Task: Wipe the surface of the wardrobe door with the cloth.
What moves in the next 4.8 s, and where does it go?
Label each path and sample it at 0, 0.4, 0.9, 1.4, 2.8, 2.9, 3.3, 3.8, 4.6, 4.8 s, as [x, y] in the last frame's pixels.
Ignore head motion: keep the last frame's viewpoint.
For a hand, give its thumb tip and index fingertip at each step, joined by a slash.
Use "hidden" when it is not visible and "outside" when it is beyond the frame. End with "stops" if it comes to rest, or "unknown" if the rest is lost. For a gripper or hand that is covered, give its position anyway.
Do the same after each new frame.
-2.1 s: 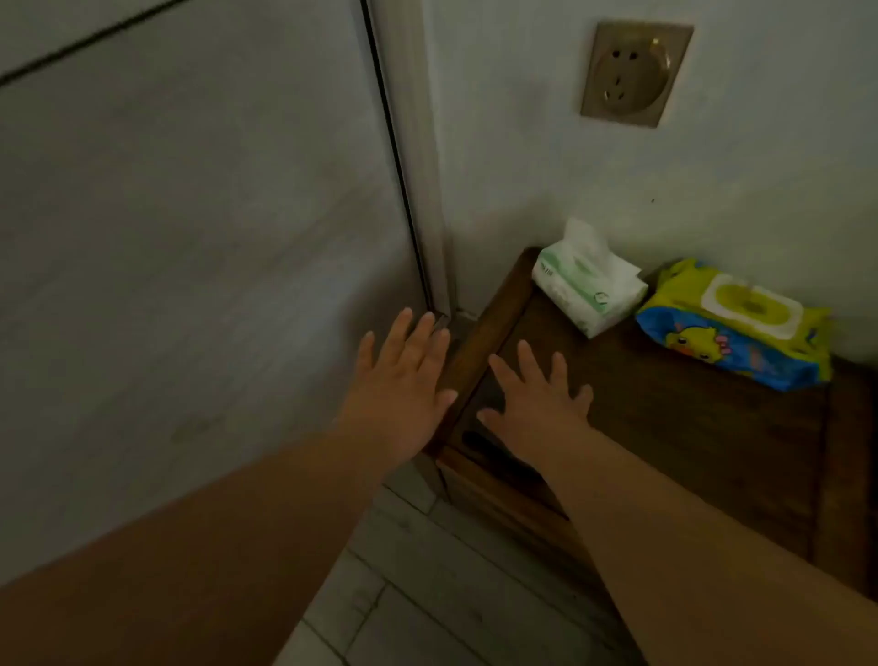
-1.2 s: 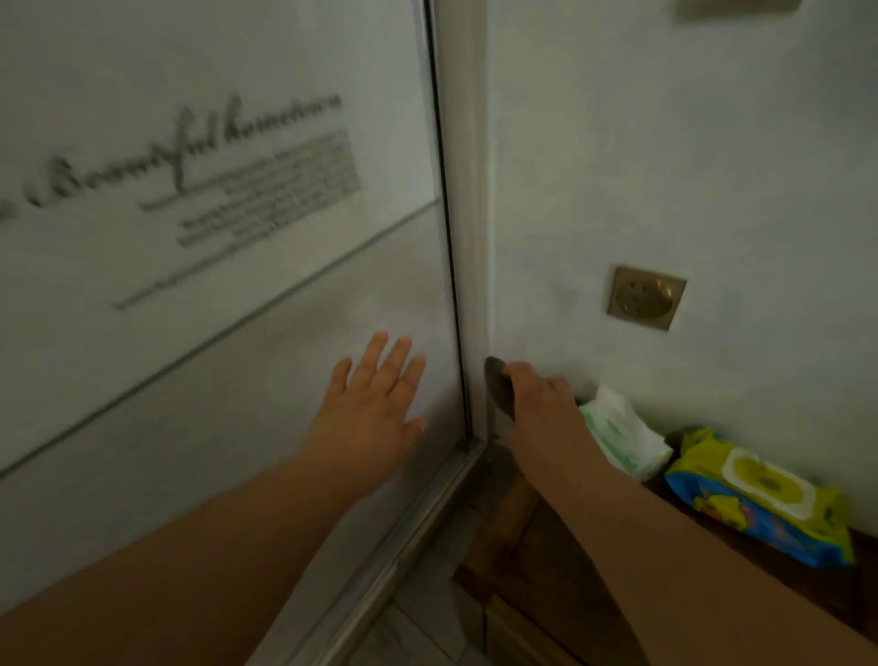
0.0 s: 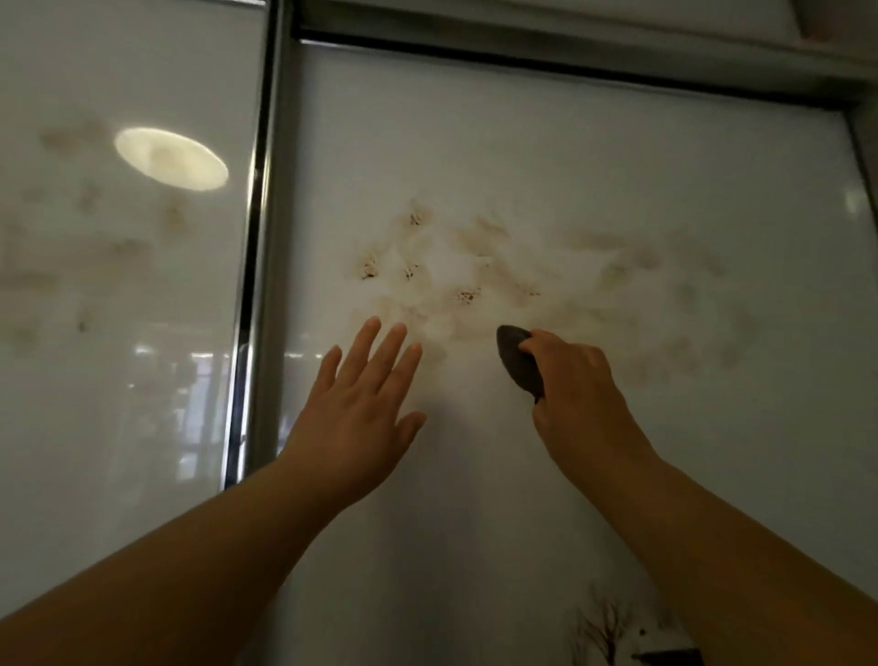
dark gray cleaning cloth: [530, 363] [435, 305] [387, 226] [373, 270] [379, 341] [390, 353] [402, 351] [446, 338] [467, 268] [462, 295]
left hand: [426, 408]/[413, 344] [363, 373]/[357, 314] [317, 292]/[307, 239] [283, 268]/[290, 215] [308, 316]/[316, 283] [307, 322]/[319, 286] [325, 320]/[336, 282] [346, 342]/[350, 284] [368, 317]/[368, 267] [369, 298]/[368, 249]
right hand: [550, 394]/[527, 336] [462, 337]/[442, 284] [406, 258]/[390, 217] [345, 275]/[325, 240] [355, 365]/[337, 326] [378, 383]/[358, 351] [378, 377]/[358, 338] [425, 357]/[407, 321] [437, 272]/[424, 233] [445, 315]/[425, 287]

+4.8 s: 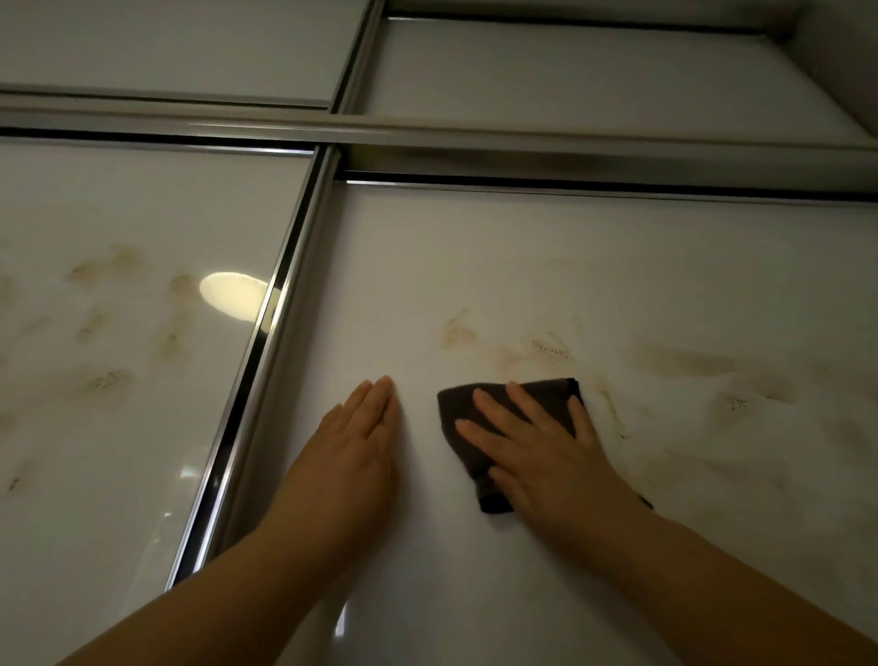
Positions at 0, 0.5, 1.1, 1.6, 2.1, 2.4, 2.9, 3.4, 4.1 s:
dark gray cleaning cloth: [519, 442] [501, 409] [524, 358] [545, 366] [596, 397] [573, 367] [578, 350] [595, 426] [622, 471]
left hand: [388, 445]/[392, 379] [385, 424]/[388, 386] [391, 382]/[400, 331] [392, 380]/[404, 331] [455, 403]/[460, 349] [457, 405]/[462, 357] [470, 398]/[473, 350] [490, 425]/[488, 377] [477, 468]/[501, 407]
right hand: [494, 468]/[466, 425] [478, 421]/[449, 374] [498, 365]/[475, 325] [519, 372]/[493, 332] [572, 406]/[543, 363] [539, 374]/[515, 332] [543, 357]/[520, 318] [567, 439]/[529, 396] [601, 485]/[553, 449]

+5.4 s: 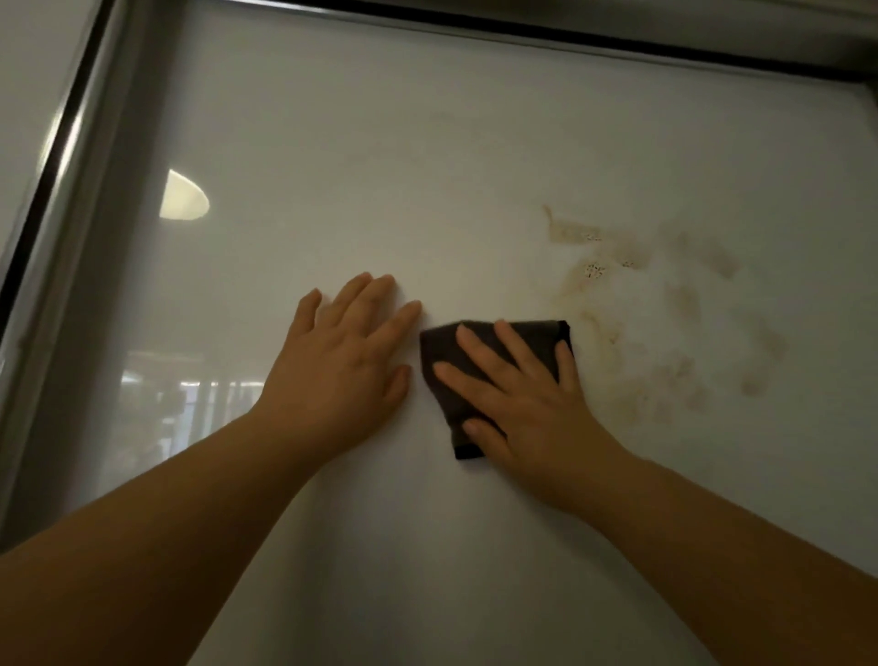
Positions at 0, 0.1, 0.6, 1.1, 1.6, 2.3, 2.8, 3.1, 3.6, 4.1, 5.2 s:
dark gray cleaning cloth: [501, 384] [528, 399] [567, 384] [579, 322] [596, 326] [581, 209] [557, 183] [592, 226] [634, 247] [675, 254] [761, 258]
left hand: [410, 364]/[406, 307] [411, 366]/[412, 313] [443, 360]/[440, 310] [492, 315]/[484, 267] [486, 309]/[479, 277] [482, 252]/[475, 207] [470, 225]/[469, 172] [487, 233]/[485, 181] [526, 263]/[506, 217] [522, 278]/[499, 231] [586, 293]/[573, 258]
right hand: [466, 419]/[438, 361] [506, 434]/[472, 383] [547, 420]/[511, 372] [564, 345]/[521, 294] [582, 341]/[545, 300] [543, 213]/[527, 174] [516, 188]/[502, 148] [570, 234]/[543, 198] [610, 258]/[588, 217] [649, 264]/[628, 224] [716, 265]/[713, 221]

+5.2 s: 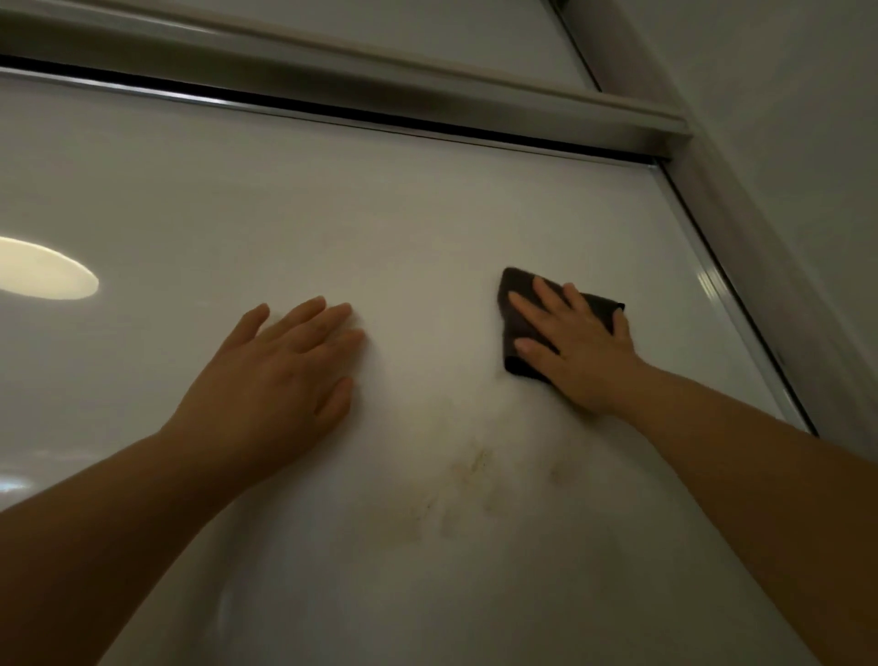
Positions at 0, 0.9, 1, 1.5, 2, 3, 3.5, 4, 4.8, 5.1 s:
dark gray cleaning cloth: [560, 327] [529, 380] [507, 350] [445, 386] [451, 434] [501, 478] [549, 487] [560, 402] [616, 418] [554, 346]
left hand: [346, 381]/[353, 337] [276, 405]/[302, 361] [263, 405]/[292, 361] [272, 448]/[308, 399] [253, 476]/[302, 423] [307, 504]/[347, 440] [418, 509]/[417, 444] [418, 481]/[418, 429] [470, 415]/[458, 377] [461, 393]/[453, 349]
right hand: [518, 336]/[513, 289] [523, 388]/[480, 350] [483, 359]/[451, 317] [427, 400]/[381, 354] [432, 447]/[387, 394] [466, 498]/[443, 424] [515, 509]/[488, 435] [527, 411]/[503, 358] [601, 433]/[563, 380] [523, 355]/[498, 308]

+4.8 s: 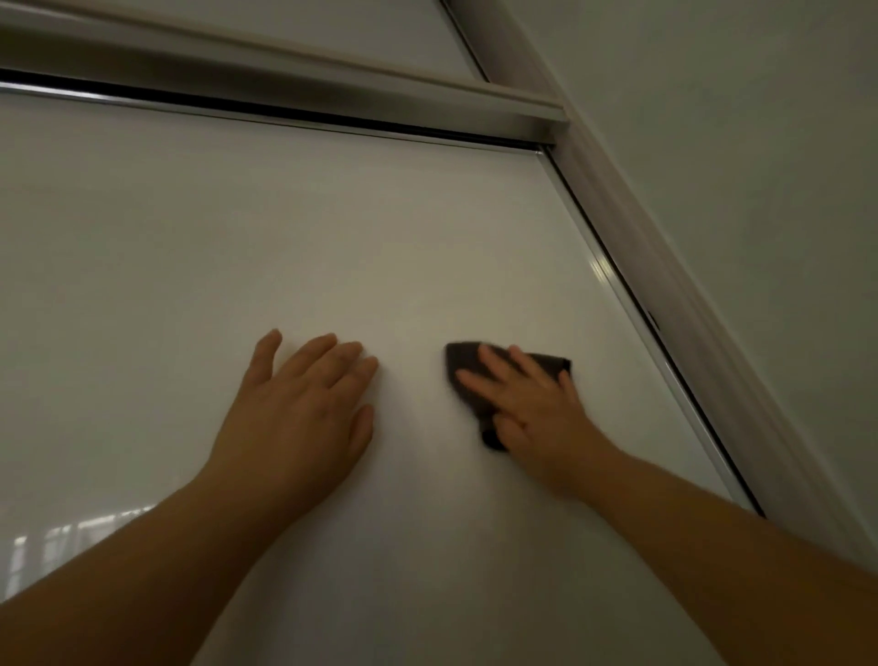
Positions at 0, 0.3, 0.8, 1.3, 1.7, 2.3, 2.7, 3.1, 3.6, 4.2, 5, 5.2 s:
dark gray cleaning cloth: [510, 393] [451, 331] [496, 303] [535, 364] [527, 453] [260, 639] outside outside outside outside outside outside
left hand: [364, 409]/[356, 372] [353, 389]/[348, 345] [317, 412]/[322, 367] [407, 399]/[401, 359] [369, 444]/[377, 399] [14, 591]/[95, 503] outside outside outside outside unknown
right hand: [499, 409]/[461, 363] [423, 343]/[394, 299] [475, 308]/[449, 270] [511, 371]/[485, 330] [494, 472]/[470, 413] outside/[235, 539] outside outside outside outside outside outside

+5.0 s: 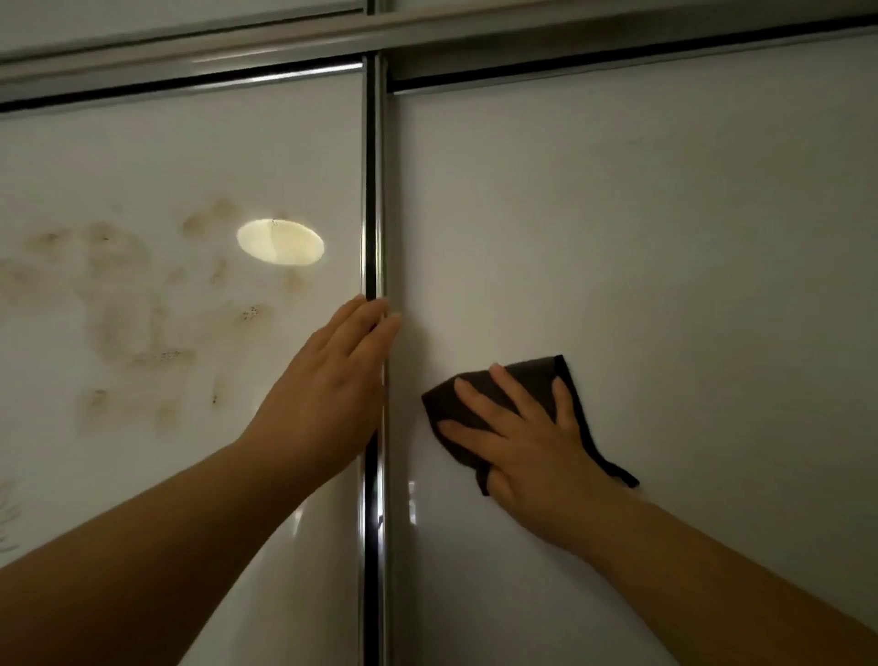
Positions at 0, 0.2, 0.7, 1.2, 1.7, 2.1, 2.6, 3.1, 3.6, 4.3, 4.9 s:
dark gray cleaning cloth: [512, 424] [527, 432] [485, 436] [468, 346] [479, 462] [353, 282] [398, 405] [297, 331] [274, 233] [225, 264] [191, 235]
left hand: [366, 376]/[387, 320] [342, 372]/[356, 319] [329, 396]/[348, 346] [343, 361]/[358, 314] [333, 386]/[351, 337] [284, 379]/[306, 338] [207, 390]/[248, 345] [117, 392]/[162, 345] [44, 370]/[98, 326] [93, 298]/[132, 258] [78, 299]/[104, 265]
right hand: [487, 465]/[444, 423] [509, 470]/[463, 426] [463, 471]/[421, 418] [444, 371]/[407, 320] [464, 507]/[419, 473] [340, 280]/[324, 235] [371, 485]/[358, 396] [262, 353]/[245, 287] [217, 234]/[254, 185] [193, 273]/[185, 221] [156, 245]/[143, 197]

